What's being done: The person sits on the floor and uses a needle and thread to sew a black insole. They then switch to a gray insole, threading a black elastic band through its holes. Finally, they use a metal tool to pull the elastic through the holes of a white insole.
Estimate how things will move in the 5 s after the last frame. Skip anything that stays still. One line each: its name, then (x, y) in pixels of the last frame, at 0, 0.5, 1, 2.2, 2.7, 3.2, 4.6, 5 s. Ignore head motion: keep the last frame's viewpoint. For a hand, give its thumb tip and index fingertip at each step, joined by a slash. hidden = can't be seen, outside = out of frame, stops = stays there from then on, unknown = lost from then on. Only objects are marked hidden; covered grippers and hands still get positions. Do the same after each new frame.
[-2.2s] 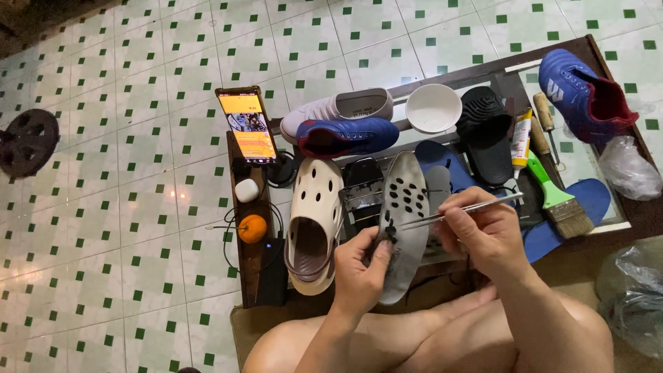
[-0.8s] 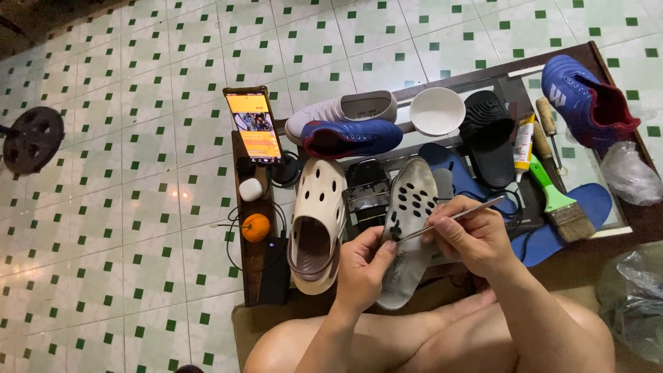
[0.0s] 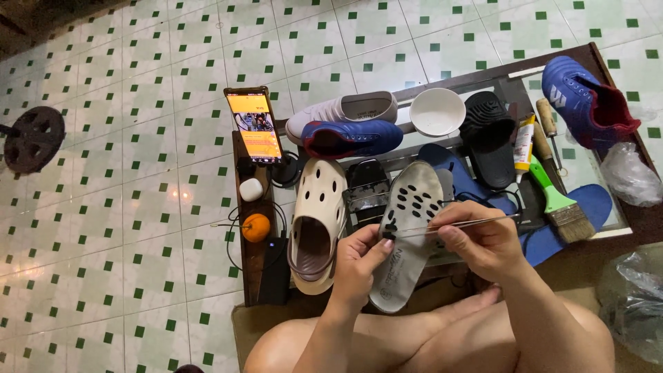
long metal tweezers: (456, 225) (454, 226) (465, 222) (460, 228) (454, 228) (474, 224) (480, 220) (452, 236)
black elastic band: (391, 230) (394, 232) (394, 229) (389, 231) (391, 232) (402, 237) (375, 218) (376, 219)
right hand: (443, 233)/(435, 225) (439, 233)/(434, 229) (454, 230)/(449, 219) (446, 236)/(435, 226) (438, 235)/(428, 230) (472, 227)/(458, 225) (470, 226)/(456, 214) (444, 237)/(427, 233)

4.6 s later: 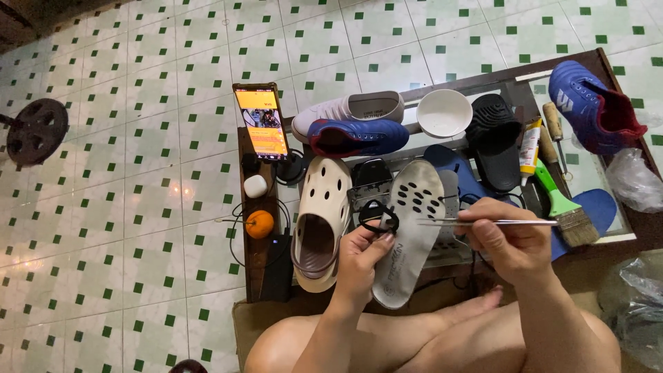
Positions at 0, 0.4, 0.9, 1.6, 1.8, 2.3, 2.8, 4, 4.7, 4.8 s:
white perforated insole: (410, 233) (411, 233) (415, 230) (414, 234) (407, 229) (399, 222) (397, 219) (402, 224) (395, 219) (395, 218)
long metal tweezers: (487, 222) (459, 236) (472, 232) (478, 229) (511, 218) (449, 238) (441, 238) (519, 187) (442, 232) (439, 233)
black elastic band: (380, 218) (381, 219) (390, 225) (399, 226) (389, 213) (378, 209) (375, 208) (390, 201) (382, 196) (382, 196)
left hand: (390, 241)/(394, 229) (392, 238)/(397, 230) (399, 240)/(405, 231) (392, 239)/(398, 227) (390, 237)/(395, 224) (381, 229)/(379, 223) (381, 228)/(380, 220) (385, 228)/(385, 226) (382, 222)/(376, 226) (382, 223)/(376, 225)
right hand: (477, 227)/(464, 215) (451, 238)/(434, 233) (471, 231)/(449, 231) (468, 230)/(456, 220) (500, 222)/(490, 208) (441, 237)/(427, 228) (435, 238)/(419, 229) (507, 181)/(507, 169) (435, 227)/(418, 223) (433, 229)/(416, 223)

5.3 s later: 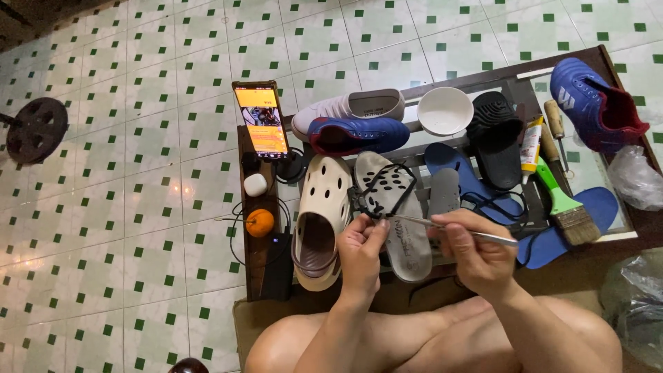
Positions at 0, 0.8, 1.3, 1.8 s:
long metal tweezers: (456, 229) (517, 206) (442, 230) (439, 235)
right hand: (456, 224)/(436, 220) (497, 201)/(490, 189) (433, 225)/(417, 219) (428, 233)/(418, 222)

